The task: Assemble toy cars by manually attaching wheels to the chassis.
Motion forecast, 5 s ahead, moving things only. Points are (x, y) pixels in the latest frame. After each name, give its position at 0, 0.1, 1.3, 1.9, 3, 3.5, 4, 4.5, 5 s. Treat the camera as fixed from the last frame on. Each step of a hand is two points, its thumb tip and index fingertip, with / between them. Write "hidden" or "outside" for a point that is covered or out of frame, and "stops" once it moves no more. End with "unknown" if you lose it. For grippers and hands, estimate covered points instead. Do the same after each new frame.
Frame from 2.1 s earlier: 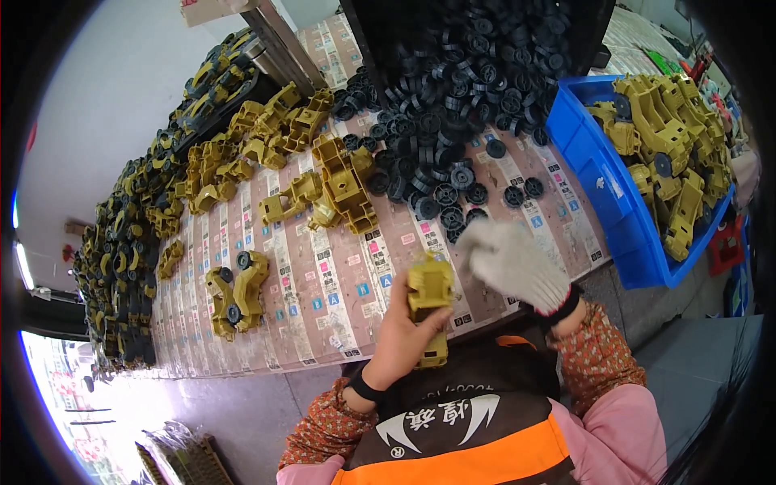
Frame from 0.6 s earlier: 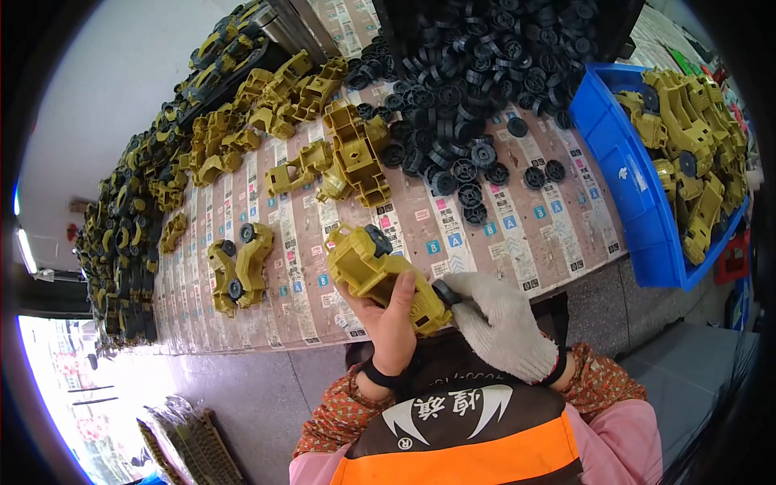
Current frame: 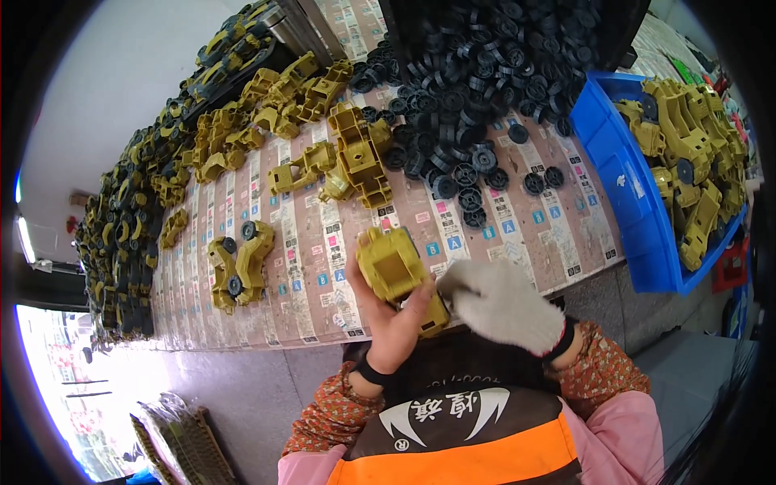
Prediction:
yellow toy car chassis: (403, 279) (400, 275) (412, 304) (424, 334) (420, 321) (388, 298) (380, 305) (375, 305) (316, 277)
black toy wheel: hidden hidden (453, 291) (427, 279) (413, 278) (364, 253) (359, 258) (354, 259) hidden
black toy wheel: (474, 217) (474, 217) (474, 217) (474, 217) (462, 220) (437, 304) (431, 305) (421, 316) hidden
left hand: (422, 285)/(362, 248) (407, 279)/(367, 239) (374, 281)/(359, 245) (386, 277)/(398, 278) (423, 312)/(392, 261) (370, 277)/(332, 242) (371, 284)/(325, 259) (369, 289)/(317, 269) (330, 256)/(310, 228)
right hand: (463, 285)/(454, 275) (476, 237)/(481, 226) (461, 290)/(458, 272) (437, 287)/(430, 267) (464, 221)/(477, 213) (448, 314)/(439, 295) (445, 319)/(433, 299) (438, 336)/(421, 315) (414, 315)/(403, 294)

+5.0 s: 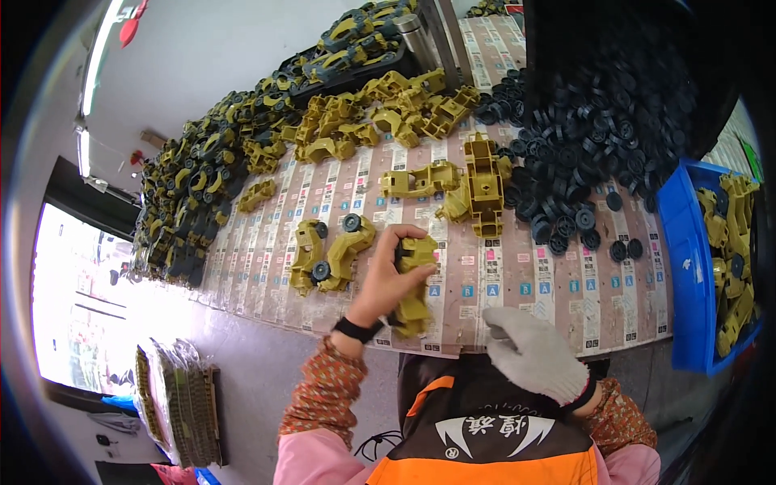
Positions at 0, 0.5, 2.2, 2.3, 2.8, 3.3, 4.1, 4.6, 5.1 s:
yellow toy car chassis: (413, 285) (354, 262) stops
yellow toy car chassis: (420, 181) (420, 181) (500, 341) (500, 341) (509, 348) (483, 308) (479, 310) (493, 320) (503, 289)
black toy wheel: hidden hidden (538, 304) (539, 304) (548, 320) (497, 267) (497, 270) hidden hidden
black toy wheel: (590, 239) (590, 239) (590, 239) (590, 239) (590, 239) (591, 243) (521, 337) hidden hidden
left hand: (430, 269)/(418, 237) (405, 209)/(406, 174) (515, 330)/(501, 293) (517, 331)/(502, 292) (527, 348)/(520, 301) (499, 295)/(493, 277) (506, 306)/(473, 271) (506, 333)/(482, 279) (485, 290)/(491, 257)
right hand: (498, 343)/(493, 321) (535, 336)/(532, 317) (544, 318)/(544, 292) (545, 318)/(545, 293) (549, 331)/(548, 313) (588, 256)/(598, 242) (535, 353)/(522, 328) (528, 367)/(528, 349) (550, 349)/(560, 297)

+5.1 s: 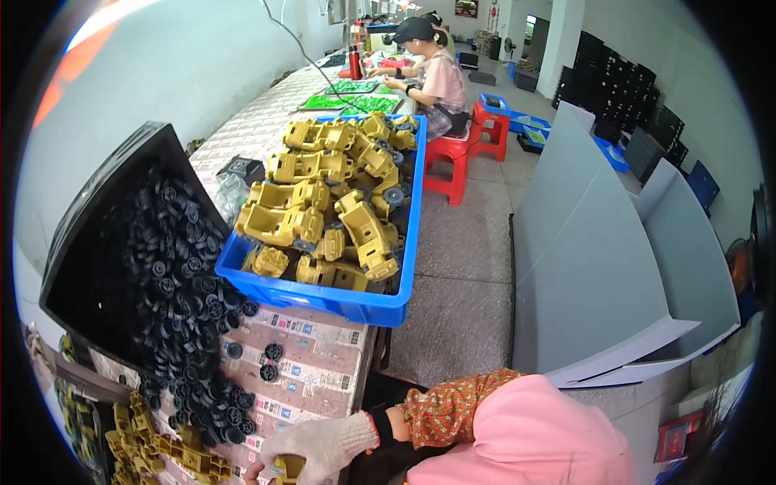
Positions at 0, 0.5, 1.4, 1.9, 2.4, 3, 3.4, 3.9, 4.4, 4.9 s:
yellow toy car chassis: (289, 468) outside outside (302, 484) outside outside outside outside outside outside
black toy wheel: (274, 353) (274, 353) (271, 452) (278, 459) (258, 470) (237, 480) (239, 484) hidden hidden hidden
black toy wheel: (269, 372) (269, 372) (269, 372) (269, 372) (276, 418) (291, 477) (294, 479) outside hidden hidden
left hand: outside/(258, 469) outside/(228, 472) (280, 484)/(248, 472) (310, 474)/(263, 471) (309, 475)/(261, 465) outside outside outside outside (207, 481)/(168, 474)
right hand: outside/(269, 465) (302, 472)/(291, 461) (277, 453)/(264, 444) (298, 466)/(276, 456) (279, 398)/(265, 393) (301, 474)/(288, 469) (302, 477)/(286, 474) outside/(294, 484) outside (302, 468)/(287, 464)

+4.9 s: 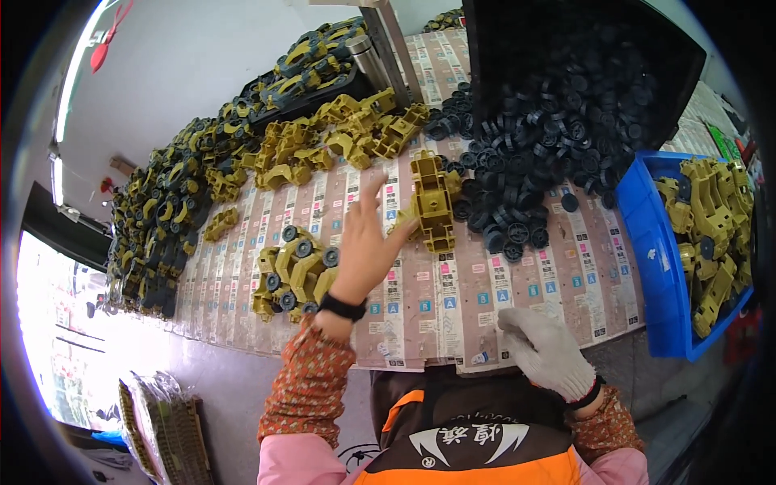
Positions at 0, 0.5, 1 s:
yellow toy car chassis: (433, 201) (399, 179) (481, 317)
black toy wheel: (538, 238) (538, 238) (540, 262)
left hand: (409, 225)/(383, 178) (420, 203)/(373, 150) (460, 357)/(474, 329)
right hand: (515, 335)/(509, 317) (561, 251)/(561, 237) (544, 265)/(550, 253)

